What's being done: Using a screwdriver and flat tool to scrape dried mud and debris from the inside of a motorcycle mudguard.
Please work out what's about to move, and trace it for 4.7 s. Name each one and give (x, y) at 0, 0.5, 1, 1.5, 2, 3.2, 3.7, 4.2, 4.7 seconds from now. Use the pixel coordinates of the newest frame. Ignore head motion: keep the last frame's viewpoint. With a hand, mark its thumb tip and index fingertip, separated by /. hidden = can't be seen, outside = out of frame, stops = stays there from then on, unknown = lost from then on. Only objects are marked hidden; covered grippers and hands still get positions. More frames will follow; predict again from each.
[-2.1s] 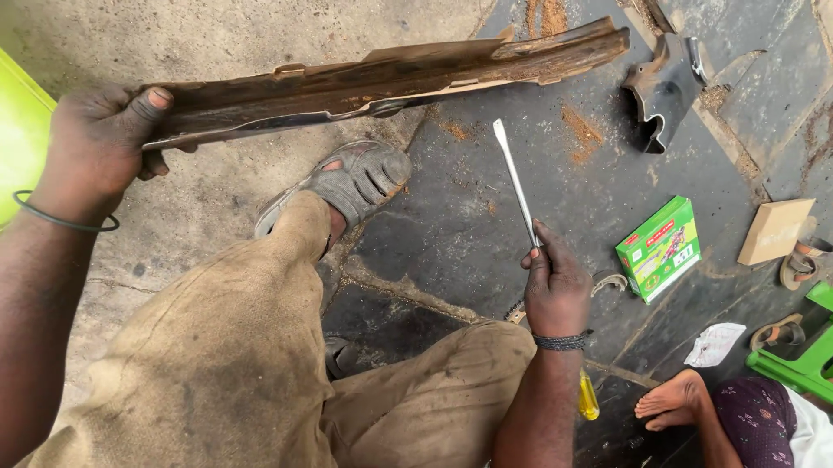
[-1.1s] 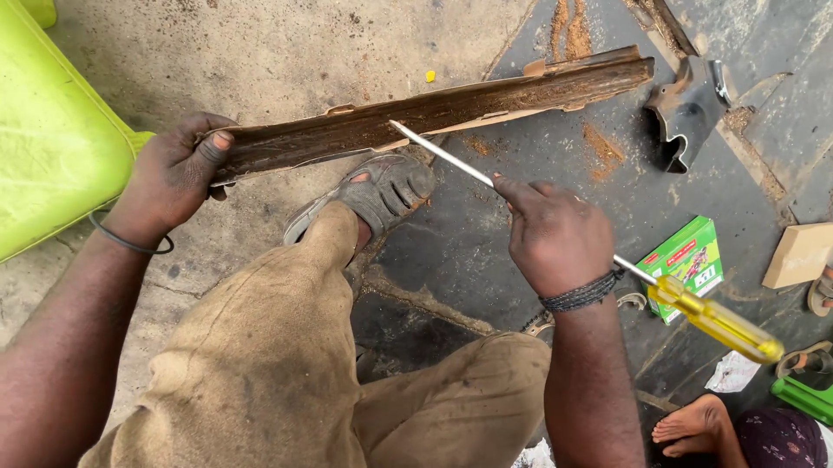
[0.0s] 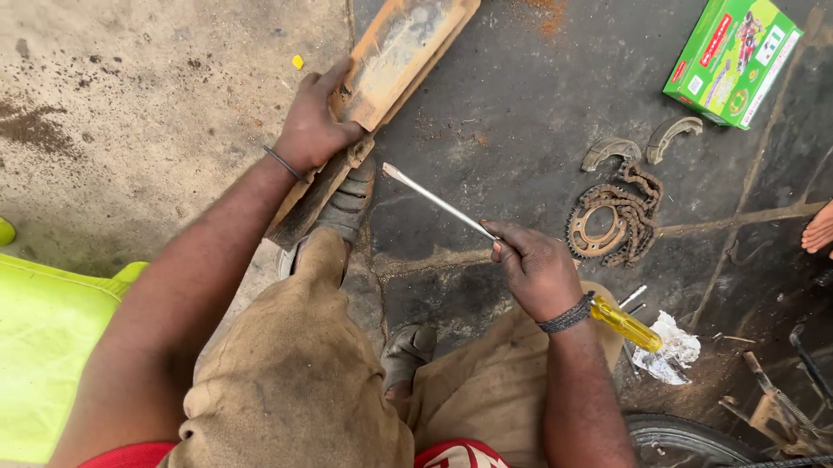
long muddy motorcycle guard: (397, 55) outside outside outside (73, 89) (151, 110) (134, 111) (121, 120) (125, 120)
long yellow-handled screwdriver: (521, 255) (515, 259) (500, 248) (492, 237) (484, 242) (473, 291) (486, 298) (460, 282) (467, 272)
left hand: (354, 131)/(342, 52) outside (78, 4)/outside (86, 37)/(8, 30) (159, 109)/(103, 93) (223, 153)/(176, 128) (224, 156)/(201, 134) (219, 164)/(213, 158) (219, 166)/(220, 164)
right hand: (498, 244)/(490, 222) (496, 248)/(484, 227) (480, 243)/(469, 222) (477, 234)/(462, 211) (461, 232)/(434, 199) (431, 283)/(414, 247) (443, 274)/(426, 252) (426, 265)/(402, 242) (418, 258)/(399, 246)

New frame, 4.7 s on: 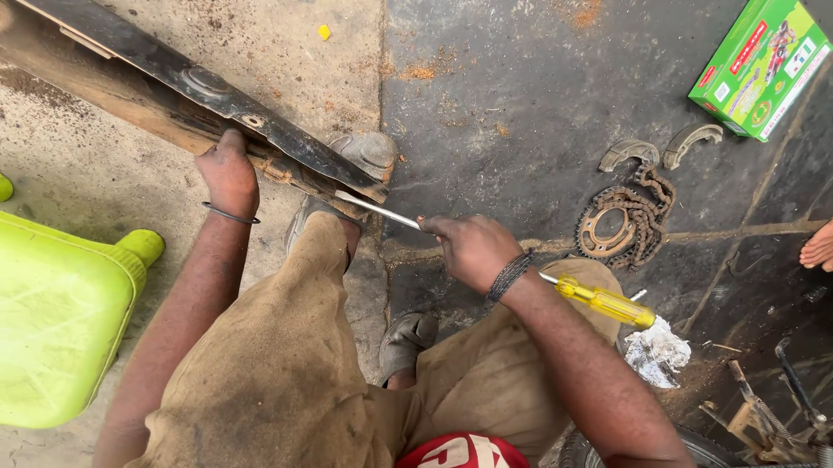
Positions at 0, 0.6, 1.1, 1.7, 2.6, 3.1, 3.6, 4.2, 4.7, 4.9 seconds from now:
long muddy motorcycle guard: (143, 81) (149, 85) (107, 68) outside (324, 52) (315, 42) (317, 57) (315, 56) (339, 45) (335, 43)
long yellow-handled screwdriver: (492, 256) (447, 255) (433, 245) (533, 241) (423, 111) (447, 82) (463, 52) (432, 83) (379, 183) (422, 144)
left hand: (238, 134)/(240, 132) (233, 133)/(233, 131) (211, 118)/(171, 97) (216, 96)/(109, 51) (282, 196)/(239, 142) (273, 178)/(221, 131) (247, 214)/(224, 202) (253, 201)/(220, 184) (267, 193)/(225, 171) (265, 188)/(225, 164)
right hand: (442, 239)/(423, 226) (406, 240)/(385, 223) (403, 229)/(387, 212) (524, 239)/(517, 211) (398, 103)/(367, 68) (424, 73)/(394, 38) (429, 36)/(402, 6) (410, 72)/(383, 39) (376, 166)/(331, 147) (395, 148)/(365, 121)

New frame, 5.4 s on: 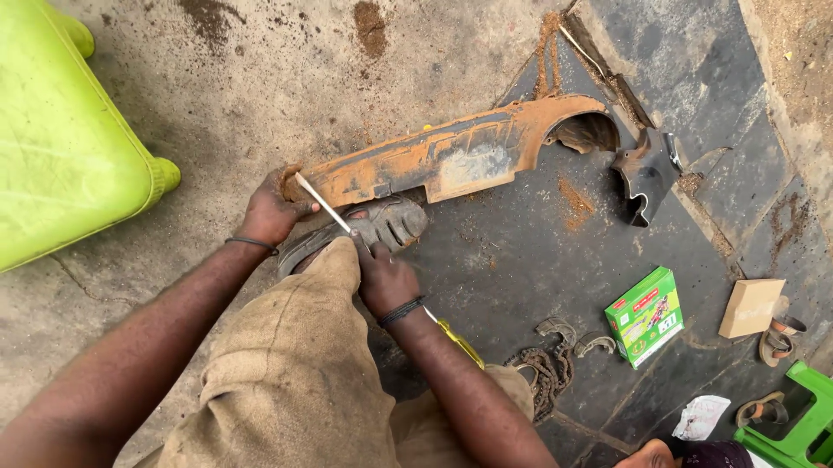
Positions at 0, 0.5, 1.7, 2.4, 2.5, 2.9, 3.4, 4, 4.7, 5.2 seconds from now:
long yellow-handled screwdriver: (388, 270) (422, 254) (475, 251) (500, 248) (498, 253) (520, 248) (504, 248) (450, 268) (458, 265) (463, 269)
right hand: (390, 259)/(369, 221) (403, 246)/(396, 213) (459, 235)/(449, 205) (487, 218)/(484, 200) (482, 222)/(476, 205) (505, 211)/(501, 196) (485, 227)/(478, 210) (441, 250)/(444, 228) (451, 242)/(449, 221) (448, 248)/(440, 227)

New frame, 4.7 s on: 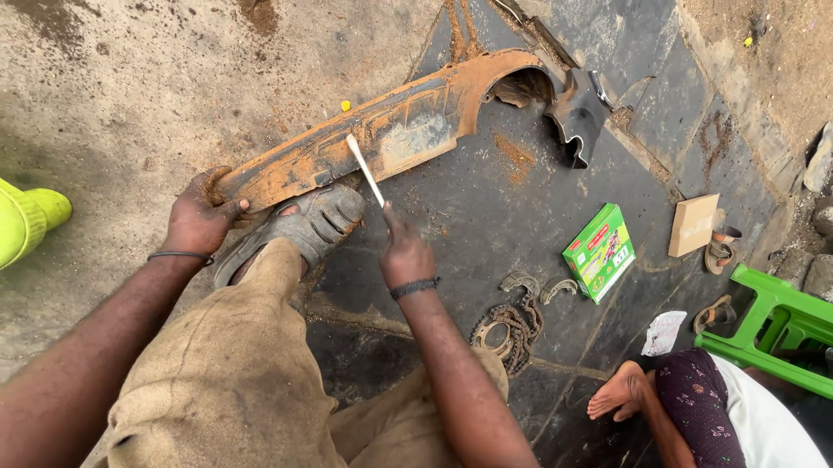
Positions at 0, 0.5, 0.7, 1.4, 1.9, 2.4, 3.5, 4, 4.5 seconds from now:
long muddy motorcycle guard: (384, 130) (383, 130) (384, 130) (389, 127) (413, 126) (435, 136) (72, 64) (140, 105) (135, 115)
long yellow-handled screwdriver: (406, 247) (411, 251) (394, 255) (400, 243) (522, 250) (452, 345) (379, 283) (370, 277) (370, 279)
left hand: (247, 204)/(230, 173) (241, 202)/(227, 170) (241, 203)/(227, 170) (241, 195)/(237, 182) (310, 129)/(268, 40) (445, 143)/(413, 93) (53, 85)/(58, 57) (145, 136)/(147, 114) (150, 146)/(154, 133)
right hand: (394, 226)/(390, 205) (392, 232)/(381, 213) (377, 240)/(365, 215) (384, 236)/(368, 208) (496, 270)/(492, 243) (447, 350)/(440, 344) (381, 332)/(386, 295) (363, 309)/(378, 275) (361, 310)/(375, 275)

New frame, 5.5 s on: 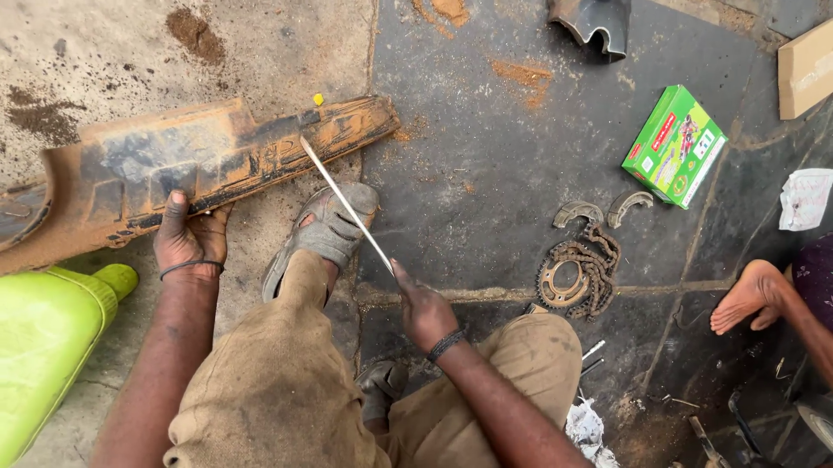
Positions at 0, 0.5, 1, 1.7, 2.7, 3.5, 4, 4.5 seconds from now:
long muddy motorcycle guard: (156, 172) (152, 170) (153, 163) (150, 160) (152, 146) stops
long yellow-handled screwdriver: (381, 257) (403, 273) (387, 267) (413, 253) (392, 227) (387, 224) (391, 223) (404, 211)
left hand: (178, 193)/(187, 179) (170, 189)/(176, 175) (167, 182)/(176, 173) (167, 181)/(176, 171) (173, 166)/(181, 159) (180, 167)/(179, 156) (181, 166)/(185, 158) (178, 168)/(178, 161)
right hand: (411, 289)/(409, 256) (413, 297)/(417, 263) (409, 294)/(408, 262) (418, 284)/(424, 249) (399, 261)/(398, 227) (389, 256)/(391, 220) (393, 247)/(395, 214) (410, 242)/(410, 209)

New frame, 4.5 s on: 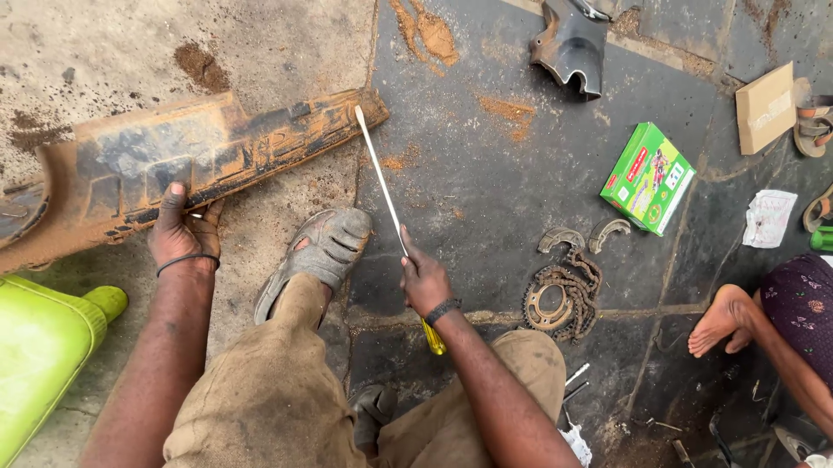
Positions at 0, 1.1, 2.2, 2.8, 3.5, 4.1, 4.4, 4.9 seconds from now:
long muddy motorcycle guard: (150, 166) (155, 166) (236, 172) (252, 169) (336, 175) stops
long yellow-handled screwdriver: (398, 231) (372, 267) (401, 264) (428, 243) (439, 231) (438, 232) (395, 255) (449, 233)
left hand: (177, 188)/(176, 181) (183, 182)/(182, 177) (272, 179)/(284, 183) (194, 205)/(171, 202) (251, 212)/(225, 235) (245, 207)/(221, 228) stops
right hand: (404, 262)/(404, 229) (385, 297)/(382, 264) (399, 290)/(394, 260) (432, 277)/(434, 249) (436, 245)/(436, 219) (434, 229)/(428, 215) (409, 243)/(408, 234) (452, 229)/(449, 222)

